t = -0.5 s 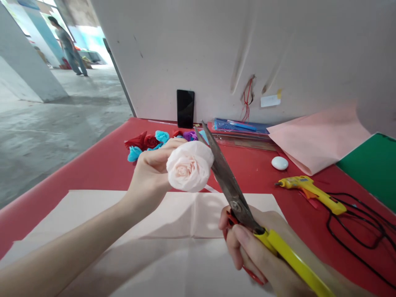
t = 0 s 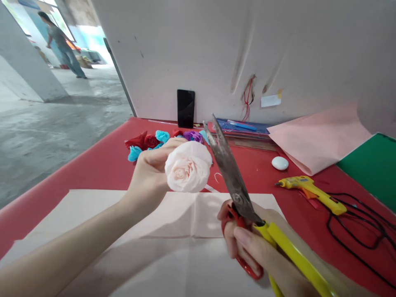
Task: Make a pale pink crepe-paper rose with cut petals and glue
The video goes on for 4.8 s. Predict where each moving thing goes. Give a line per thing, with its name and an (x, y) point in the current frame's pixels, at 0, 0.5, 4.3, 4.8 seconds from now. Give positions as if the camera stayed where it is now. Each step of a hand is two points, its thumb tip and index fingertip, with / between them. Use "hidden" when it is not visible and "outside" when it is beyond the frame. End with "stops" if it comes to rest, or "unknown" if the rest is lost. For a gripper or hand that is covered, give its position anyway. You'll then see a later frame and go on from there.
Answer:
pale pink crepe-paper rose: (188, 167) (194, 167) (195, 146) (195, 146)
scissors with yellow and red handles: hidden (249, 211) (244, 156) (244, 156)
left hand: (198, 170)/(195, 166) (198, 166)/(194, 164) (196, 221)/(210, 222) unknown

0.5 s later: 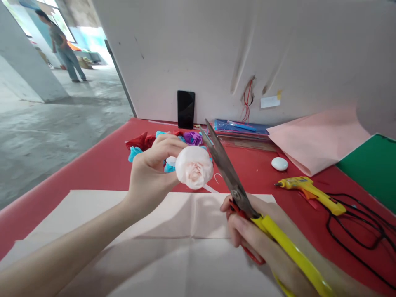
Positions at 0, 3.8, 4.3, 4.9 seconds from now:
pale pink crepe-paper rose: (194, 167) (194, 147) stops
scissors with yellow and red handles: (249, 211) (244, 157) stops
left hand: (198, 167)/(194, 165) (196, 221)/(210, 222) unknown

